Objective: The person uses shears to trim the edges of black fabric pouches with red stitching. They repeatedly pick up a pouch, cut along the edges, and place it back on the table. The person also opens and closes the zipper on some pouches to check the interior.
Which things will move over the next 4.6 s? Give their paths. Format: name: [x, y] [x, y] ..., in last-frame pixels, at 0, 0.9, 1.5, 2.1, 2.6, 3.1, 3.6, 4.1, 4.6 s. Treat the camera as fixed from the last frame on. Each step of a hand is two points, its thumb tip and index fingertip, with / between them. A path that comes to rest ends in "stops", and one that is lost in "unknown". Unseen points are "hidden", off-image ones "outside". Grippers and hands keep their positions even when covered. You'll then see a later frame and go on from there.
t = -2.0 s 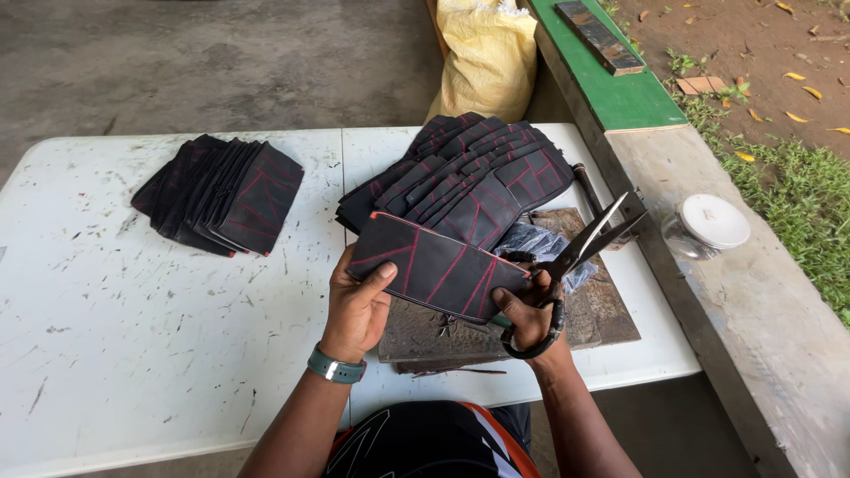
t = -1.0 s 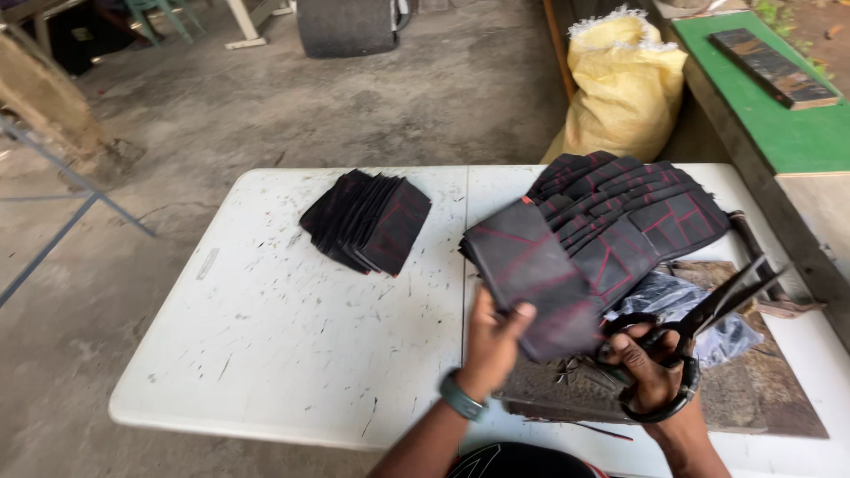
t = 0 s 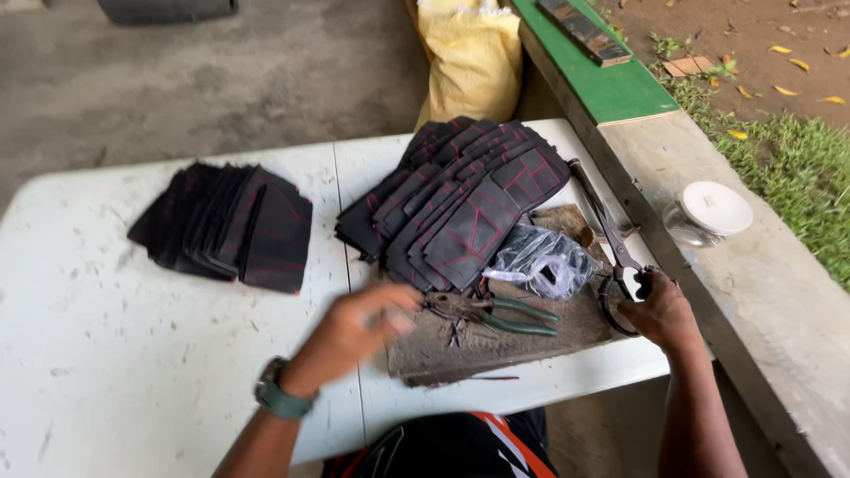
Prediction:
large black-handled shears: [620, 255] [616, 278] stops
long black pouch with orange lining: [494, 207] [487, 214] [459, 306] [406, 320] [423, 365] [426, 372] [414, 389] stops
left hand: [405, 325]/[408, 310] [455, 290]/[456, 236] [450, 424]/[415, 339] [382, 341]/[373, 338] [428, 324]/[395, 272] [443, 327]/[404, 303] [427, 359]/[427, 343] [412, 319]/[412, 312] [438, 314]/[439, 313]
right hand: [622, 308]/[641, 283] [574, 317]/[572, 308] [472, 287]/[469, 265] [458, 341]/[431, 312] [537, 286]/[531, 277] [536, 291]/[537, 276] [538, 293]/[537, 287] [560, 278]/[566, 278] [478, 309]/[471, 299]

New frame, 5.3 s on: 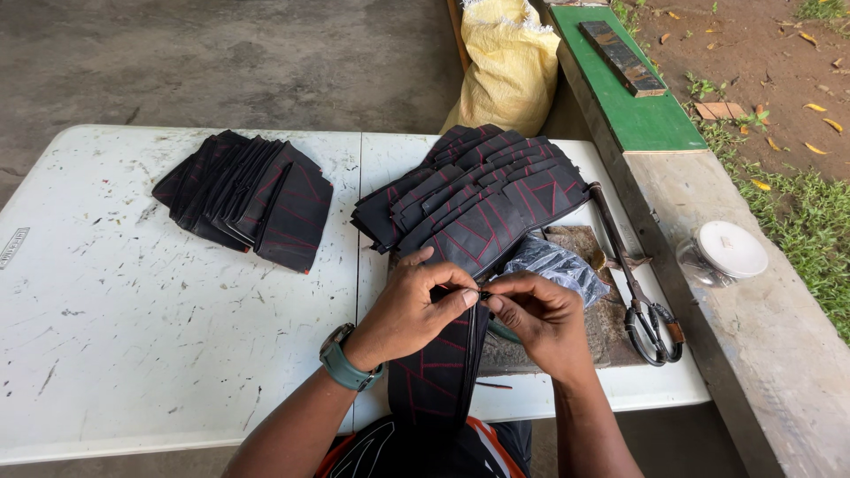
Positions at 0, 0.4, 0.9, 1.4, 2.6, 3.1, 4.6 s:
long black pouch with orange lining: [436, 365] [436, 369] [438, 369] [434, 368] [447, 381] [424, 370] [458, 372]
left hand: [475, 297]/[474, 299] [480, 303]/[478, 305] [484, 306]/[482, 305] [478, 302]/[478, 301] [426, 272]/[434, 269] [434, 273]/[443, 275] [455, 245]/[457, 246]
right hand: [494, 305]/[493, 291] [502, 293]/[514, 268] [499, 301]/[518, 265] [501, 331]/[501, 272] [493, 283]/[489, 271] [485, 286]/[482, 269] [600, 303]/[600, 291]

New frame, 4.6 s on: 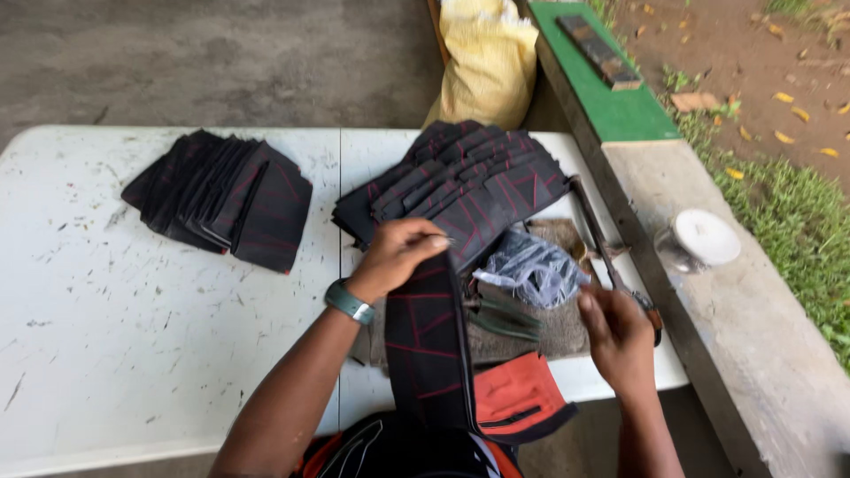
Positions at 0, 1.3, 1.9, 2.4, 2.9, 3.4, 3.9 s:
large black-handled shears: [619, 285] [620, 300] [624, 315] [546, 291] [554, 288] [609, 302] [586, 313]
long black pouch with orange lining: [445, 372] [400, 315] [441, 328] [443, 337] [444, 340] [468, 197] [407, 258]
left hand: [442, 246]/[443, 246] [412, 289]/[405, 267] [471, 290]/[482, 251] [461, 306]/[478, 250] [468, 308]/[481, 256] [374, 150]/[348, 116] [353, 302]/[352, 299]
right hand: [583, 302]/[583, 290] [626, 320]/[639, 299] [620, 321]/[634, 303] [555, 322]/[565, 282] [569, 303]/[576, 277] [586, 320]/[590, 312] [564, 325]/[572, 314]

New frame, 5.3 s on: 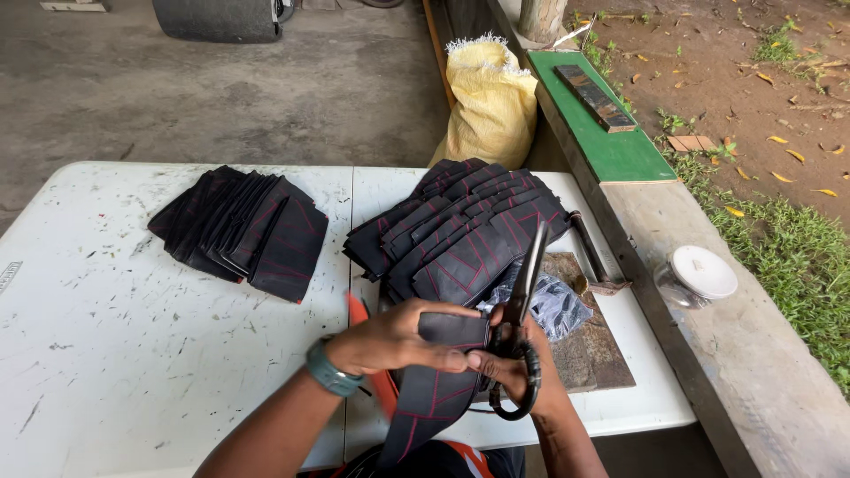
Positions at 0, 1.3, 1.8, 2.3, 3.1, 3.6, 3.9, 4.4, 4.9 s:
large black-handled shears: [513, 323] [561, 331] [552, 340] [559, 338] [568, 358] [602, 321] [597, 320] [595, 339] [598, 356]
long black pouch with orange lining: [425, 378] [424, 376] [422, 380] [422, 376] [398, 308] [412, 270] [383, 236] [373, 294] [374, 309]
left hand: [453, 352]/[476, 318] [437, 318]/[469, 287] [440, 324]/[475, 298] [444, 326]/[469, 297] [458, 379]/[469, 367] [397, 255]/[405, 253] [277, 216]/[251, 203] [438, 297]/[428, 256] [457, 294]/[459, 294]
right hand: [472, 356]/[497, 325] [572, 348]/[571, 316] [570, 357]/[563, 323] [570, 349]/[572, 322] [588, 378]/[578, 338] [598, 328]/[608, 313] [601, 346]/[608, 318] [573, 350]/[591, 338] [583, 366]/[598, 348]

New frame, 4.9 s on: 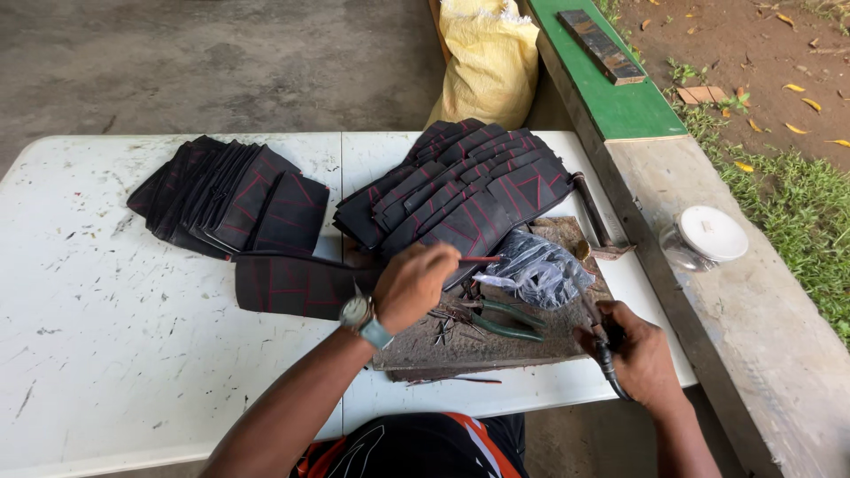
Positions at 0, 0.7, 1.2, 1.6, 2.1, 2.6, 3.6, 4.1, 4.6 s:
large black-handled shears: [596, 325] [568, 327] [620, 287] [628, 276] [618, 289] stops
long black pouch with orange lining: [365, 283] [363, 289] [377, 325] [376, 320] [382, 315] [342, 179] [289, 210] [398, 284] [408, 272]
left hand: [450, 266]/[452, 265] [453, 300]/[452, 301] [467, 384]/[478, 348] [298, 388]/[297, 305] [272, 331]/[269, 317] [342, 283]/[355, 269] [228, 234]/[215, 225] [370, 381]/[399, 358] [414, 290]/[415, 289]
right hand: [581, 335]/[597, 316] [583, 348]/[580, 317] [626, 313]/[637, 288] [637, 310]/[646, 281] [627, 312]/[629, 291] outside [528, 282]/[529, 281] [536, 288]/[536, 281] [525, 282]/[515, 269]

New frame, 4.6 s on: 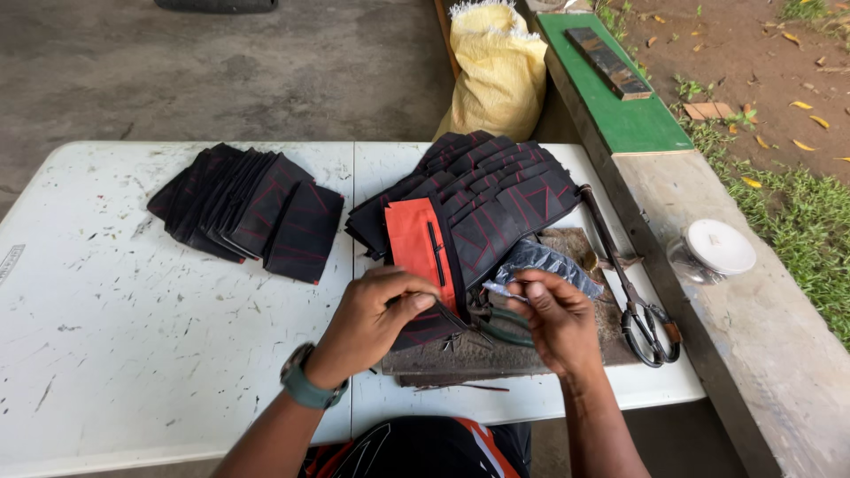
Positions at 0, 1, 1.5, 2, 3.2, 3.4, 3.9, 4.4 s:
long black pouch with orange lining: [425, 279] [427, 298] [430, 302] [405, 282] [452, 377] [455, 382] stops
small metal zipper slider: hidden [472, 296] [482, 311] hidden [465, 300] [466, 298] [473, 310] [476, 316]
left hand: [430, 296]/[431, 295] [466, 300]/[463, 301] [476, 313]/[470, 310] [371, 259]/[372, 249] [452, 307]/[457, 307] [458, 309]/[462, 309] [462, 315]/[464, 319] [463, 318]/[466, 317]
right hand: [536, 291]/[527, 278] [483, 298]/[480, 288] [490, 310]/[502, 279] [459, 310]/[448, 272] [479, 316]/[471, 284] [480, 324]/[466, 280] [483, 331]/[466, 281] [492, 329]/[483, 302]

